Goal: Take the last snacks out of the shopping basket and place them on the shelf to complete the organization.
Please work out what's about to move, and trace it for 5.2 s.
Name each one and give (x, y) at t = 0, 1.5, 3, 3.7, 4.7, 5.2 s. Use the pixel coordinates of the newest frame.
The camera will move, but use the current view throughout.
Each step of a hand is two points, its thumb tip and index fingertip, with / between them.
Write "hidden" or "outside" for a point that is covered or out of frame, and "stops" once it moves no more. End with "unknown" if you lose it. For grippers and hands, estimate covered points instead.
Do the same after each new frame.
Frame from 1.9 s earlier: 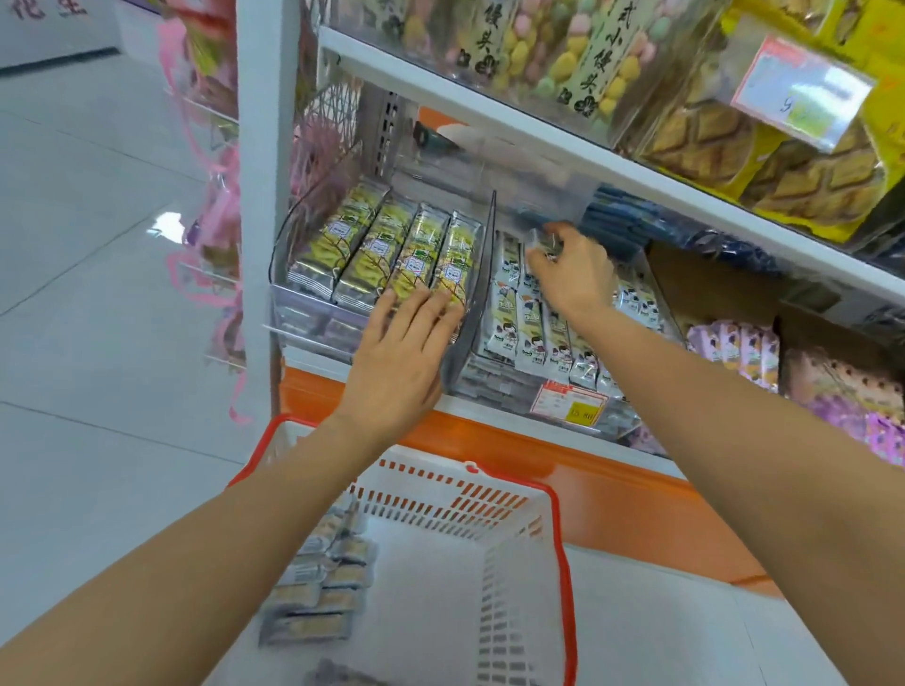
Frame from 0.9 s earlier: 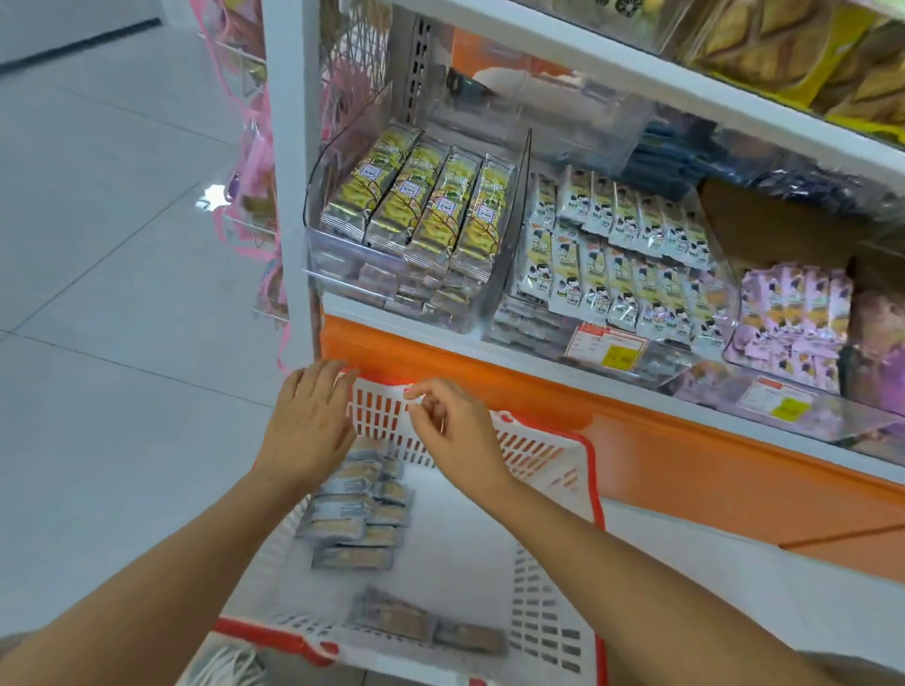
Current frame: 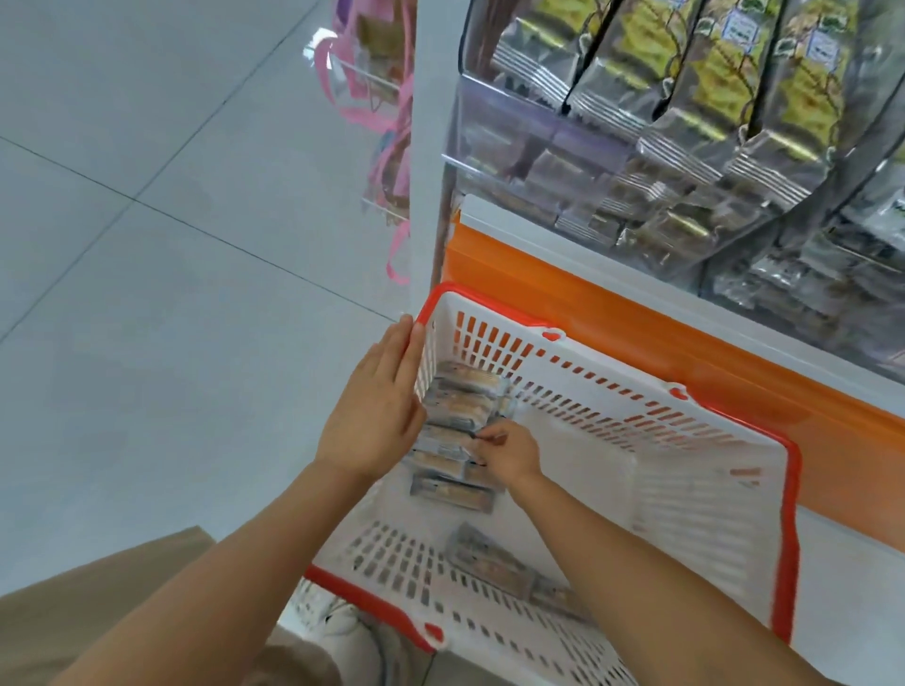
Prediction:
small white cow-print snack packet: (450, 440) (762, 358) outside outside stops
small white cow-print snack packet: hidden hidden hidden hidden (471, 410) (574, 376)
left hand: (421, 395)/(415, 325) (786, 374)/(793, 345) (671, 244)/(774, 126) (427, 390)/(428, 321) (408, 413)/(412, 338) (581, 416)/(583, 379)
right hand: (470, 442)/(475, 440) (854, 506)/(894, 468) outside (530, 423)/(524, 415) (499, 411)/(500, 420) (626, 392)/(622, 411)

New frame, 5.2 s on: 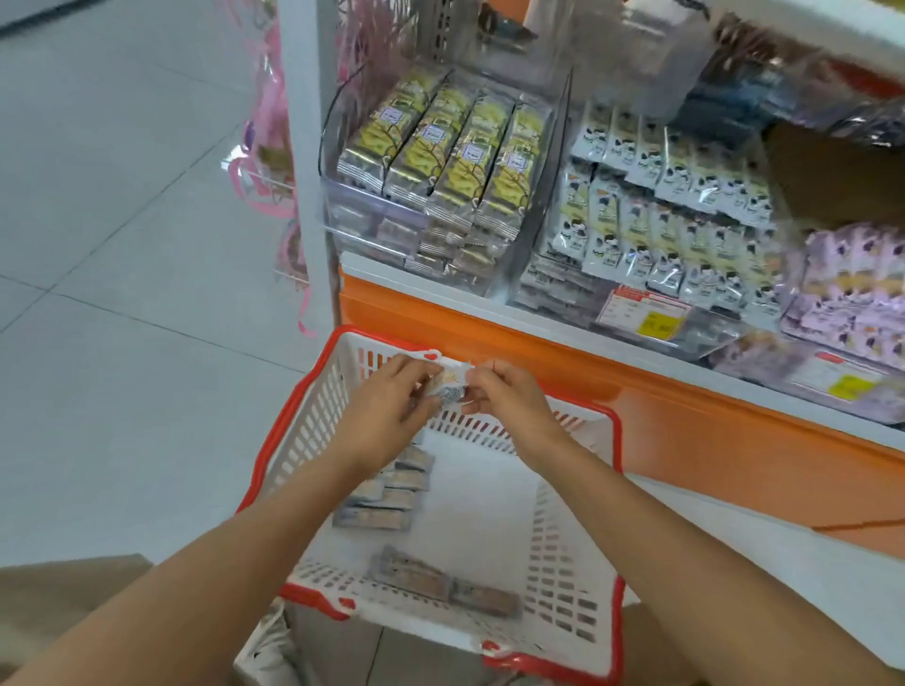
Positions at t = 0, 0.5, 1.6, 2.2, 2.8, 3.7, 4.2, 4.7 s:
small white cow-print snack packet: (450, 383) (578, 344) (754, 261) (771, 261) stops
small white cow-print snack packet: hidden hidden hidden (349, 484) (353, 480) (464, 406) (682, 290) (735, 248)
left hand: (440, 395)/(441, 371) (574, 344)/(587, 331) (537, 320)/(570, 259) (316, 428)/(317, 374) (328, 407)/(322, 376) (467, 395)/(468, 378) (571, 322)/(591, 268) (549, 282)/(561, 185)
right hand: (467, 373)/(464, 384) (611, 389)/(630, 357) (709, 270)/(729, 234) (413, 455)/(414, 440) (373, 486)/(377, 490) (493, 391)/(493, 380) (674, 331)/(698, 301) (726, 254)/(729, 239)

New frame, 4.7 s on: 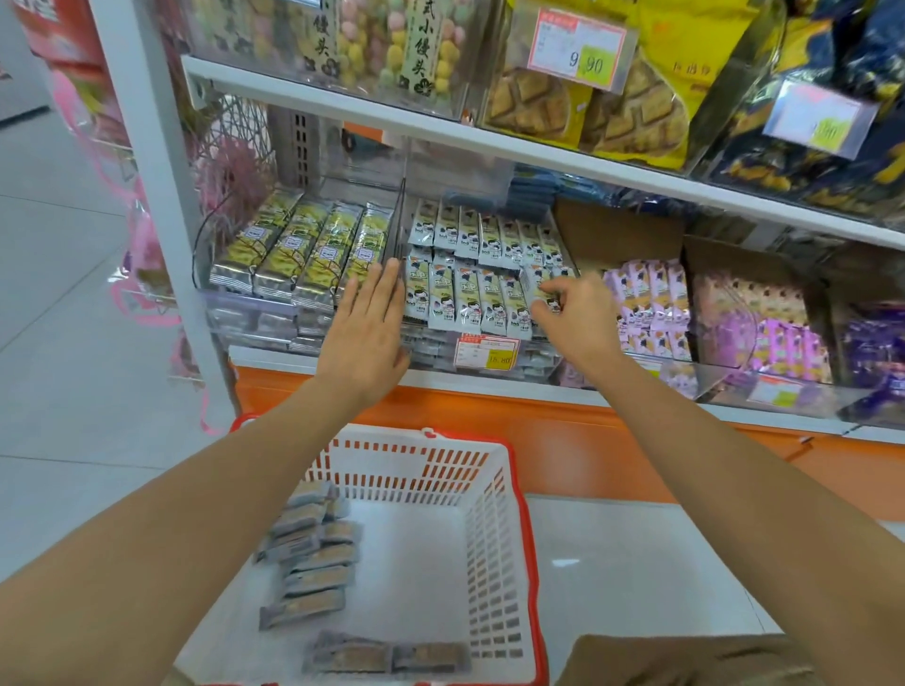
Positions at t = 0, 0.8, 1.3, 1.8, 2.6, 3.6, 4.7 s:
small white cow-print snack packet: hidden hidden (291, 536) (294, 540) (343, 464) (519, 290) (522, 292)
left hand: (410, 340)/(400, 266) (283, 474)/(290, 409) (232, 500)/(228, 463) (238, 494)/(232, 456) (339, 483)/(341, 446) (402, 335)/(396, 265) (246, 509)/(244, 453)
right hand: (534, 298)/(537, 286) (362, 440)/(353, 424) (330, 523)/(328, 525) (313, 537)/(315, 527) (350, 460)/(353, 439) (515, 297)/(522, 286) (347, 479)/(345, 473)

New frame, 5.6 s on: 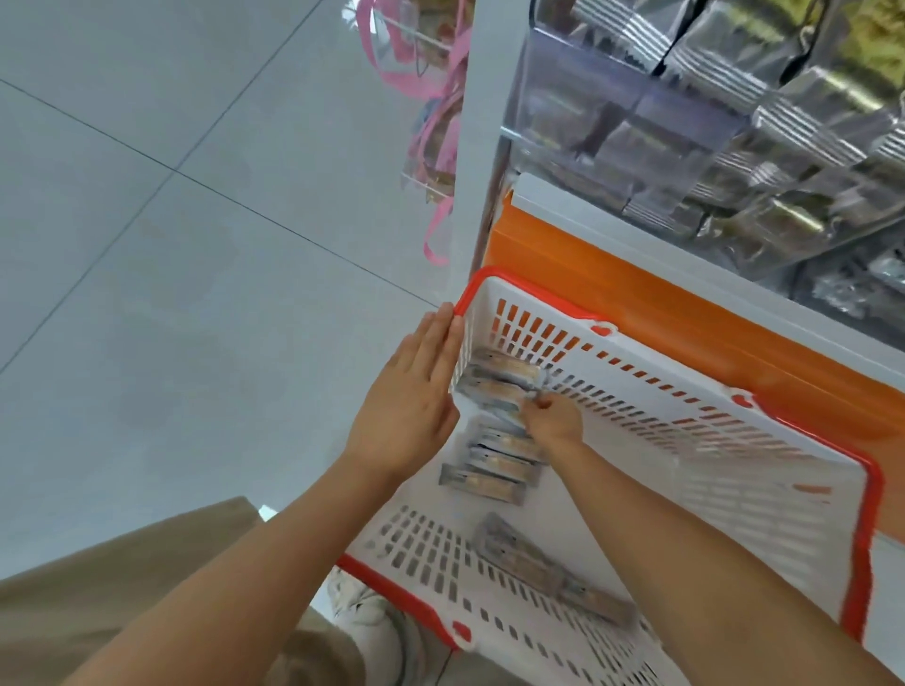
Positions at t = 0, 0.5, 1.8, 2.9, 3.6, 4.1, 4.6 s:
small white cow-print snack packet: (495, 393) (551, 411) outside outside outside stops
left hand: (446, 392)/(453, 319) (458, 393)/(456, 317) outside (855, 307)/outside (450, 403)/(456, 331) (459, 399)/(449, 327) (467, 396)/(452, 323)
right hand: (528, 400)/(531, 417) (577, 406)/(584, 416) unknown

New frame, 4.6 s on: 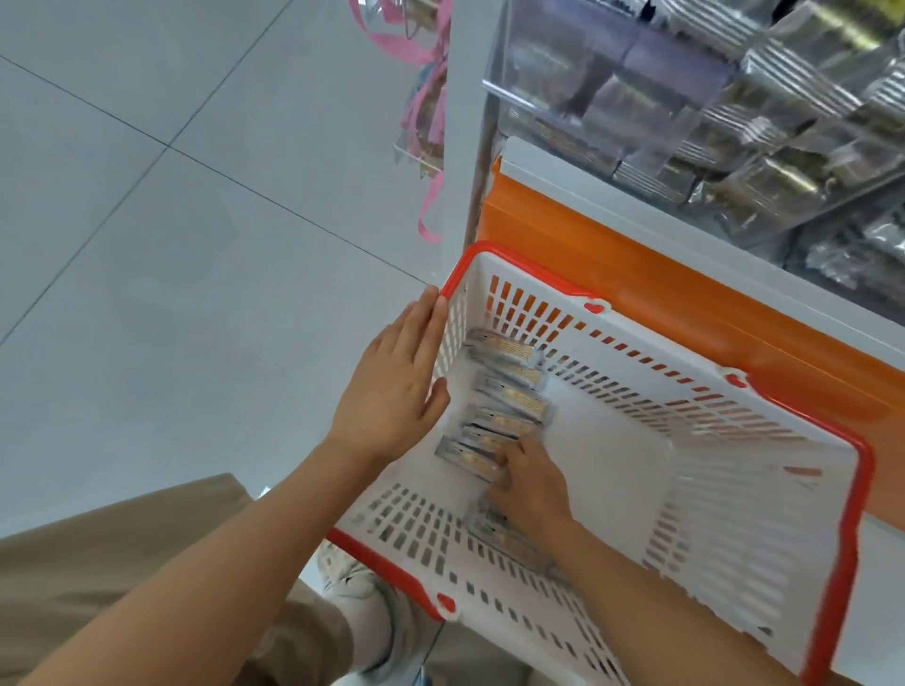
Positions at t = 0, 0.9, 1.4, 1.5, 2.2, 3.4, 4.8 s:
small white cow-print snack packet: (470, 458) (732, 488) outside hidden outside hidden outside
small white cow-print snack packet: hidden hidden (508, 519) (508, 519) (508, 519) (480, 432) (752, 446)
left hand: (456, 373)/(441, 298) (733, 474)/(745, 431) outside outside (852, 236)/outside (446, 375)/(446, 306) (711, 437)/(734, 440)
right hand: (494, 486)/(497, 459) (793, 472)/(855, 419) outside outside outside (500, 453)/(501, 427) (767, 474)/(888, 384)

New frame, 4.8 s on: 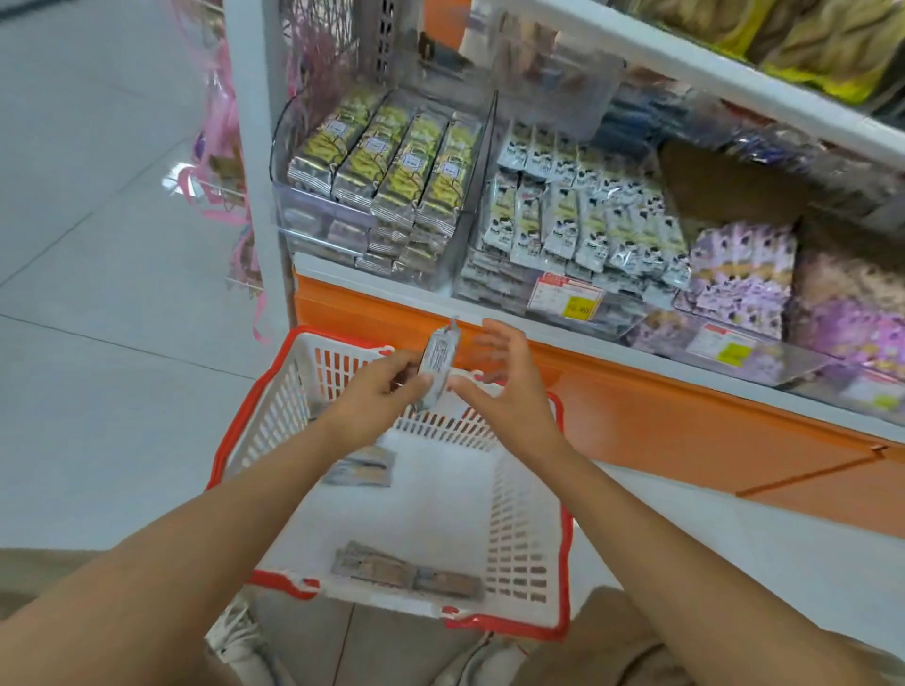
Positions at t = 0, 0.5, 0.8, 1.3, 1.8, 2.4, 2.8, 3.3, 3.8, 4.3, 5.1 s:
small white cow-print snack packet: (437, 365) (532, 224) (533, 205) (533, 213) stops
small white cow-print snack packet: hidden (354, 475) (354, 475) (354, 475) (354, 475) (354, 475) (352, 476) (384, 432) (453, 356) (516, 224) (505, 198)
left hand: (429, 375)/(440, 373) (477, 265)/(479, 225) (443, 261)/(444, 189) (422, 270)/(439, 202) (296, 401)/(301, 350) (279, 425)/(277, 367) (282, 422)/(279, 366) (299, 420)/(291, 365) (454, 370)/(467, 362) (451, 257)/(463, 216) (418, 262)/(428, 191)
right hand: (448, 377)/(479, 325) (531, 247)/(550, 222) (527, 199)/(543, 183) (524, 191)/(543, 180) (377, 385)/(375, 370) (372, 481)/(372, 459) (374, 491)/(375, 470) (384, 427)/(390, 403) (463, 373)/(485, 331) (531, 248)/(542, 219) (493, 183)/(513, 180)

